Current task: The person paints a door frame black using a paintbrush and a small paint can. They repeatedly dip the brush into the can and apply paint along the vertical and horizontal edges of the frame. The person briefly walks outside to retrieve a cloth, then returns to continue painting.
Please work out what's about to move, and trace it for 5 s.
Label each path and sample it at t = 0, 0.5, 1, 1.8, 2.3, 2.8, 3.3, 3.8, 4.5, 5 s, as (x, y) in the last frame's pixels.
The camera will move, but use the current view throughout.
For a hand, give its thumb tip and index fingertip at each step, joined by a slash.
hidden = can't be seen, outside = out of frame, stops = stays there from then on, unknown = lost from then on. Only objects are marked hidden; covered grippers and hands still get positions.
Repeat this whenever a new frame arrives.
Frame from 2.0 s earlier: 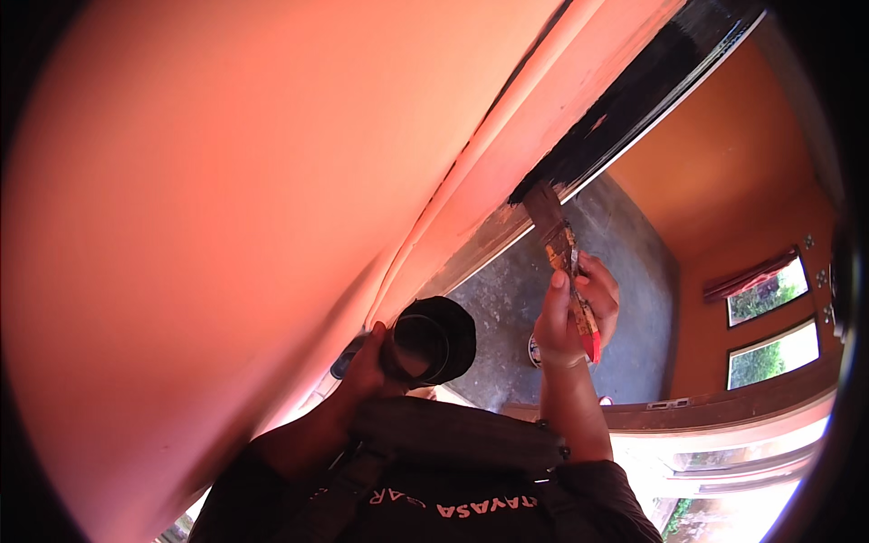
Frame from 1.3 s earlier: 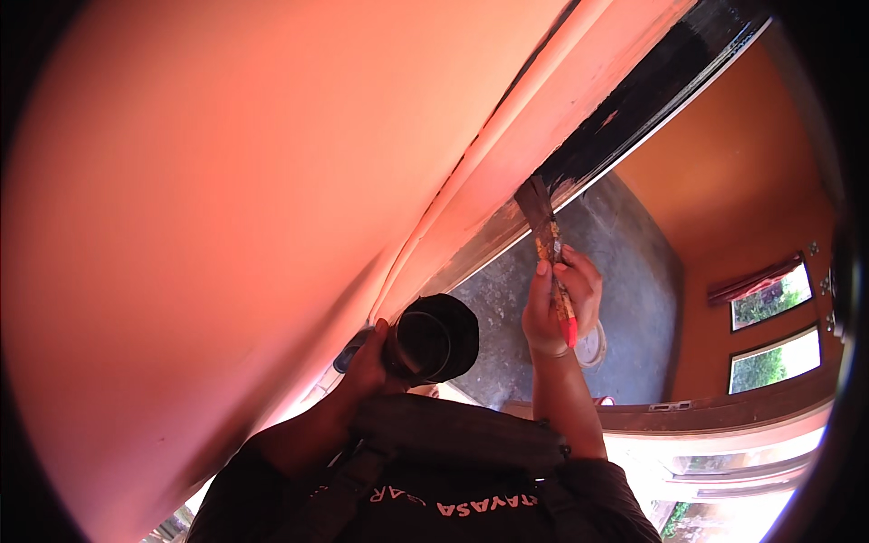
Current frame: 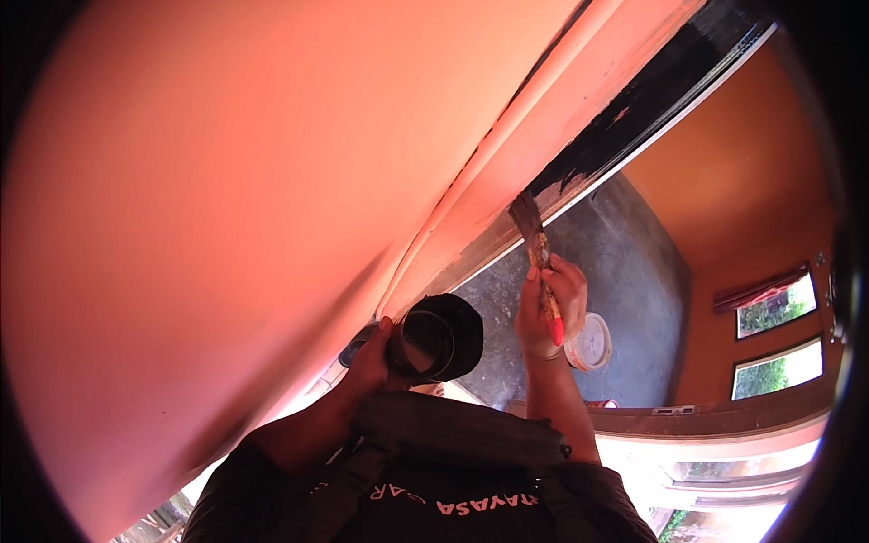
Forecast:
paintbrush with red-tipped handle: (540, 257) (532, 262) (525, 267) (549, 288) (566, 292) (574, 302) (606, 339) (595, 408) (576, 417) (564, 306)
small black paint can: (437, 339) (435, 340) (436, 340) (438, 333) (435, 330) (422, 332) (430, 346) (392, 403) (378, 428) (394, 393)
left hand: (384, 316)/(423, 321) (383, 317)/(422, 322) (383, 317)/(422, 320) (385, 309)/(426, 314) (374, 302)/(428, 307) (369, 307)/(417, 307) (374, 333)/(430, 329) (360, 403)/(415, 386) (349, 439)/(394, 406) (339, 376)/(391, 366)

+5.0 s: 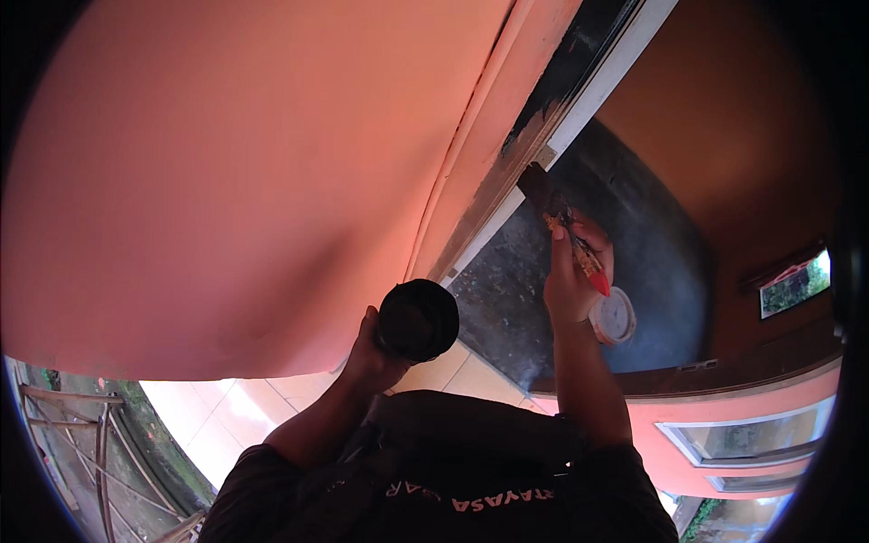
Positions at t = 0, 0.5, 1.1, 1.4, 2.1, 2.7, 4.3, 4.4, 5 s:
paintbrush with red-tipped handle: (561, 220) (535, 182) (529, 188) (526, 190) (519, 202) (513, 210) (548, 292) (546, 288) hidden
small black paint can: (417, 322) (415, 312) (415, 317) (411, 316) (414, 323) (415, 322) (432, 327) (437, 329) (430, 326)
left hand: (366, 303)/(414, 298) (367, 282)/(413, 286) (370, 282)/(410, 287) (366, 284)/(408, 290) (369, 288)/(413, 294) (370, 286)/(414, 294) (382, 322)/(419, 312) (387, 326)/(425, 316) (386, 333)/(420, 324)
right hand: (559, 233)/(574, 229) (531, 191)/(540, 188) (525, 196)/(531, 193) (521, 199)/(528, 196) (515, 210)/(521, 206) (509, 218)/(516, 214) (563, 301)/(561, 291) (560, 294)/(557, 283) (485, 288)/(479, 291)

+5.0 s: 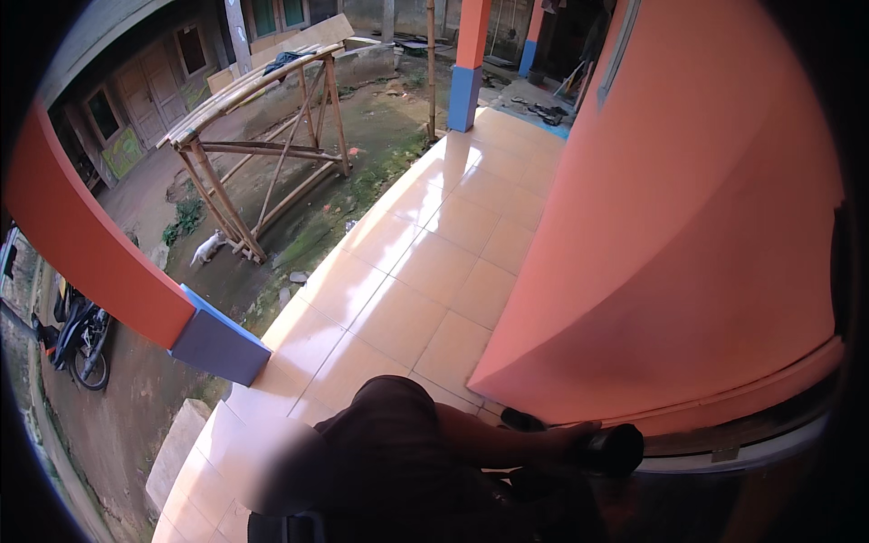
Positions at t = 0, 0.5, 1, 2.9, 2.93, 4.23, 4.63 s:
paintbrush with red-tipped handle: hidden hidden (418, 335) (301, 169) (298, 164) (259, 158) (273, 137)
small black paint can: (610, 449) (541, 420) (397, 364) (300, 172) (296, 167) (256, 160) (276, 133)
left hand: (598, 420)/(603, 443) (519, 395)/(540, 417) (364, 337)/(391, 356) (278, 173)/(303, 168) (276, 170)/(301, 164) (255, 155)/(250, 163) (274, 133)/(267, 138)
right hand: (621, 481)/(613, 479) (571, 458)/(564, 452) (448, 356)/(437, 350) (383, 172)/(378, 180) (387, 169)/(382, 177) (327, 141)/(327, 143) (288, 102)/(288, 102)

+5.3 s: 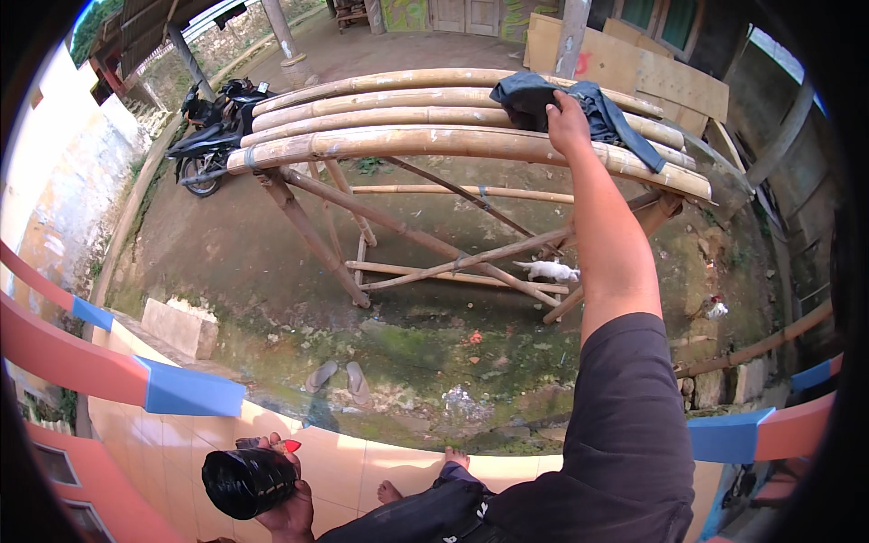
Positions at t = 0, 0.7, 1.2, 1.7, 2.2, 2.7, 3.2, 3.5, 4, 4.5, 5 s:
paintbrush with red-tipped handle: (266, 444) (261, 441) (246, 457) (204, 518) outside outside hidden hidden hidden hidden hidden
small black paint can: (248, 482) (242, 482) (231, 499) outside outside outside hidden hidden hidden hidden hidden
dark blue-grey cloth: (573, 110) (585, 156) (581, 281) (404, 408) (313, 428) (202, 501) (157, 525) outside outside hidden outside
left hand: (238, 476)/(259, 440) (231, 474)/(252, 435) (222, 492)/(239, 452) outside/(198, 515) outside outside unknown
right hand: (550, 105)/(555, 92) (581, 197)/(615, 191) (557, 310)/(556, 305) (461, 388)/(440, 356) (281, 405)/(286, 392) (205, 465)/(207, 464) (146, 509)/(145, 507) (145, 535)/(143, 536) unknown

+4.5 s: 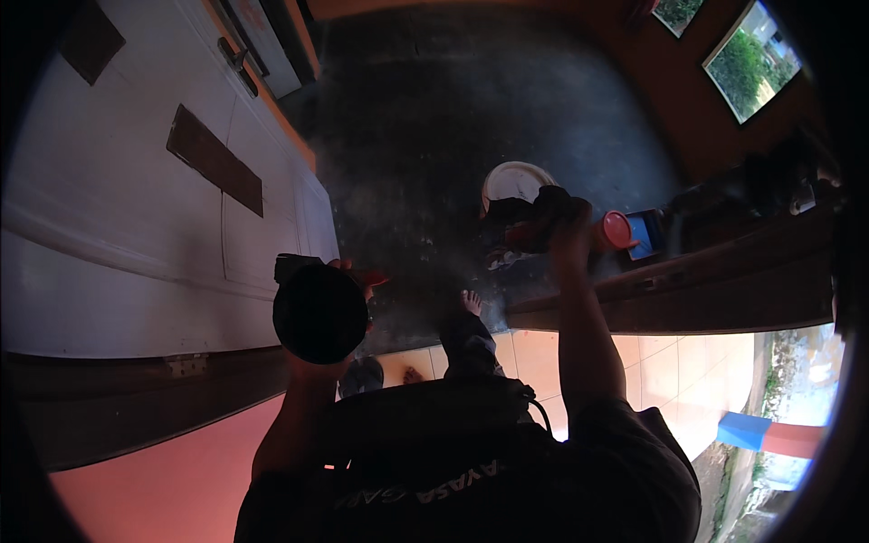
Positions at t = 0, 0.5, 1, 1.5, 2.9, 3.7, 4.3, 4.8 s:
paintbrush with red-tipped handle: (334, 271) (339, 155) (369, 147) (370, 151) (377, 157) (350, 231) (336, 357) (331, 423)
small black paint can: (320, 314) (317, 176) (350, 153) (351, 155) (358, 164) (333, 264) (342, 386) (333, 455)
dark blue-grey cloth: (530, 227) (542, 174) (526, 187) (521, 207) (522, 215) (497, 229) (451, 312) (425, 387)
white lidded paint bucket: (517, 197) (517, 197) (517, 197) (517, 197) (521, 218) (493, 233) (446, 313) (422, 384)
left hand: (299, 305)/(331, 262) (320, 166)/(332, 157) (341, 140)/(362, 145) (347, 145)/(365, 149) (355, 155)/(372, 154) (331, 250)/(345, 228) (316, 387)/(331, 360) (321, 437)/(329, 421)
right hand: (562, 208)/(566, 202) (524, 193)/(524, 177) (523, 198)/(534, 180) (508, 223)/(517, 204) (528, 240)/(524, 244) (505, 259)/(503, 264) (478, 336)/(479, 336) (450, 396)/(455, 394)

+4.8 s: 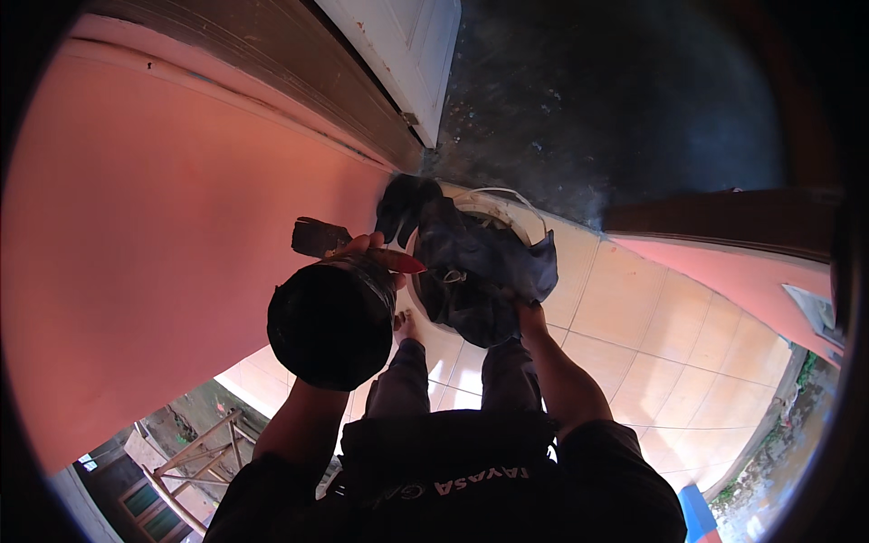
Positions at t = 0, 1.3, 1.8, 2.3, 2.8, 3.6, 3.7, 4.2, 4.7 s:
paintbrush with red-tipped handle: (358, 248) (299, 357) (302, 430) (309, 436) (313, 438) (314, 442) (315, 448) (326, 450) (329, 441)
small black paint can: (333, 320) (297, 429) (319, 491) (337, 491) (336, 491) (342, 494) (344, 498) (351, 500) (351, 492)
dark blue-grey cloth: (482, 269) (457, 317) (446, 318) (435, 302) (424, 310) (433, 343) (434, 332) (439, 319) (431, 331)
white lidded paint bucket: (475, 265) (448, 322) stops
left hand: (323, 271)/(354, 243) (278, 357)/(302, 340) (290, 427)/(315, 411) (294, 437)/(331, 417) (295, 441)/(329, 420) (309, 440)/(341, 442) (308, 445)/(338, 439) (319, 448)/(351, 443) (316, 444)/(353, 434)
right hand: (513, 294)/(513, 295) (446, 312)/(448, 273) (425, 275)/(426, 262) (474, 348)/(473, 333) (439, 347)/(430, 323) (478, 342)/(454, 323) (489, 336)/(468, 311) (446, 355)/(426, 325) (435, 320)/(447, 276)

